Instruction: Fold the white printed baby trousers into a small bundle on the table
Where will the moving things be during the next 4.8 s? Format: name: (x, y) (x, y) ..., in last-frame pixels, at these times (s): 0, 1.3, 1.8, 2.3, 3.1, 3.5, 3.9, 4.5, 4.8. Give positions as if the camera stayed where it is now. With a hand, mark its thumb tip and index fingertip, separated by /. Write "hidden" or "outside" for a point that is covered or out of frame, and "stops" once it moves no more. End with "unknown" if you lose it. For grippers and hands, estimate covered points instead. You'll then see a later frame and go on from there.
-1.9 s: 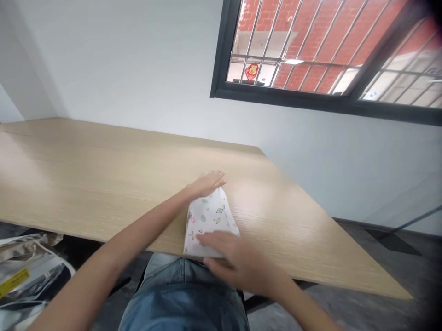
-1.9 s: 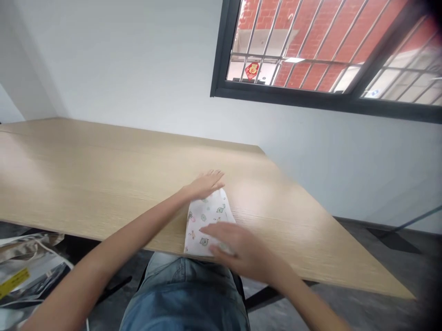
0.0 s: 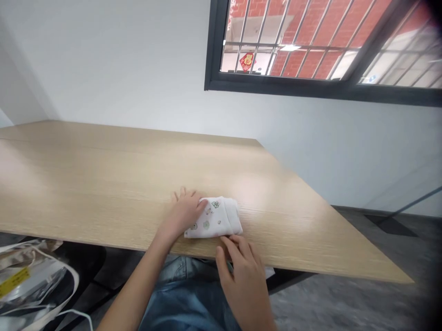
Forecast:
white printed baby trousers: (215, 218) hidden (328, 288) (224, 217) (207, 192) (201, 192) stops

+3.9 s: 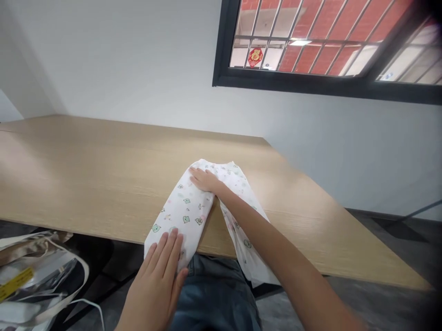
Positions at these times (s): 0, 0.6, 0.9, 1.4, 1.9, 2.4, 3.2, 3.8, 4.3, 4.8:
white printed baby trousers: (214, 193) (214, 193) (214, 193) (218, 190) (185, 215) (216, 217) stops
left hand: (184, 263)/(185, 234) (284, 244)/(270, 223) (294, 269)/(289, 247) (293, 273)/(301, 256) (154, 243)/(165, 224) (204, 244)/(208, 238) (183, 267)/(210, 244) (183, 251)/(201, 252) unknown
right hand: (189, 178)/(186, 172) (234, 200)/(226, 194) (225, 175)/(220, 174) (236, 176)/(240, 179) (189, 169)/(195, 173) (211, 177)/(205, 181) (200, 194)/(199, 189) (228, 259)/(212, 251) unknown

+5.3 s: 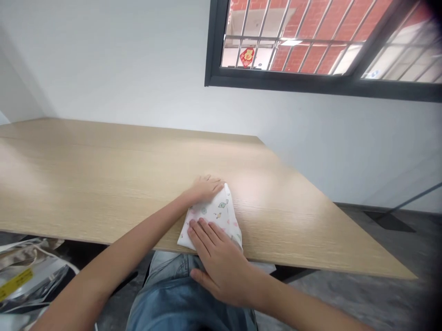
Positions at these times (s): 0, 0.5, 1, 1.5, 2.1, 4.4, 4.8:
white printed baby trousers: (214, 214) (214, 214) (213, 236) (212, 221) (211, 222) (248, 238) (213, 214)
left hand: (224, 186)/(229, 183) (203, 238)/(212, 212) (192, 237)/(195, 242) (195, 207)/(189, 190) (187, 206)/(183, 192) (208, 189)/(220, 191) (182, 194)/(186, 188)
right hand: (189, 276)/(188, 233) (227, 268)/(217, 229) (235, 243)/(229, 237) (226, 202)/(223, 200) (243, 256)/(235, 251) (289, 213)/(269, 203) (232, 194)/(223, 185)

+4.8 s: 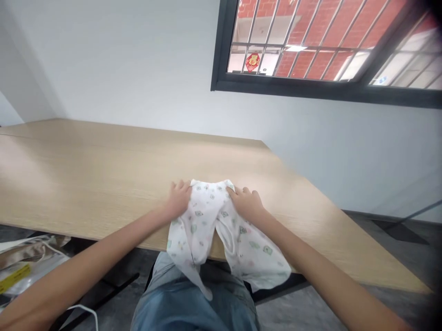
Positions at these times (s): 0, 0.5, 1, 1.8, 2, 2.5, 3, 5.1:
white printed baby trousers: (218, 218) (215, 191) (214, 193) (213, 189) (213, 189) (215, 190) (175, 215) hidden
left hand: (188, 196)/(191, 191) (197, 182)/(197, 176) (189, 199)/(181, 207) (294, 266)/(274, 230) (293, 286)/(281, 243) (254, 243)/(256, 224) (149, 249)/(157, 237) unknown
right hand: (237, 198)/(228, 189) (235, 180)/(229, 173) (195, 178)/(190, 178) (232, 189)/(224, 183) (230, 179)/(223, 175) (235, 172)/(233, 174) (182, 170)/(181, 176) unknown

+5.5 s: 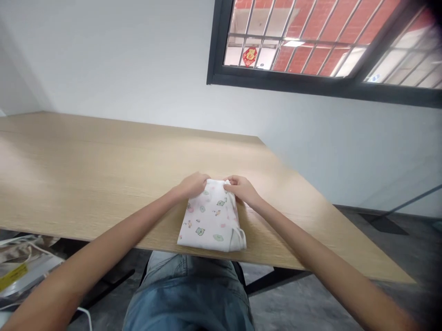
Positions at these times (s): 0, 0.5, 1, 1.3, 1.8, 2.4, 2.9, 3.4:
white printed baby trousers: (211, 217) (212, 216) (212, 216) (212, 216) (213, 242) (218, 214) (211, 215) (208, 220)
left hand: (210, 180)/(212, 182) (234, 207)/(241, 207) unknown
right hand: (227, 186)/(223, 182) (186, 237)/(192, 216) (168, 274)/(180, 237) (215, 221)/(210, 217) (237, 257)/(224, 243) (226, 210)/(222, 195) (240, 246)/(230, 249) (223, 219)/(221, 220)

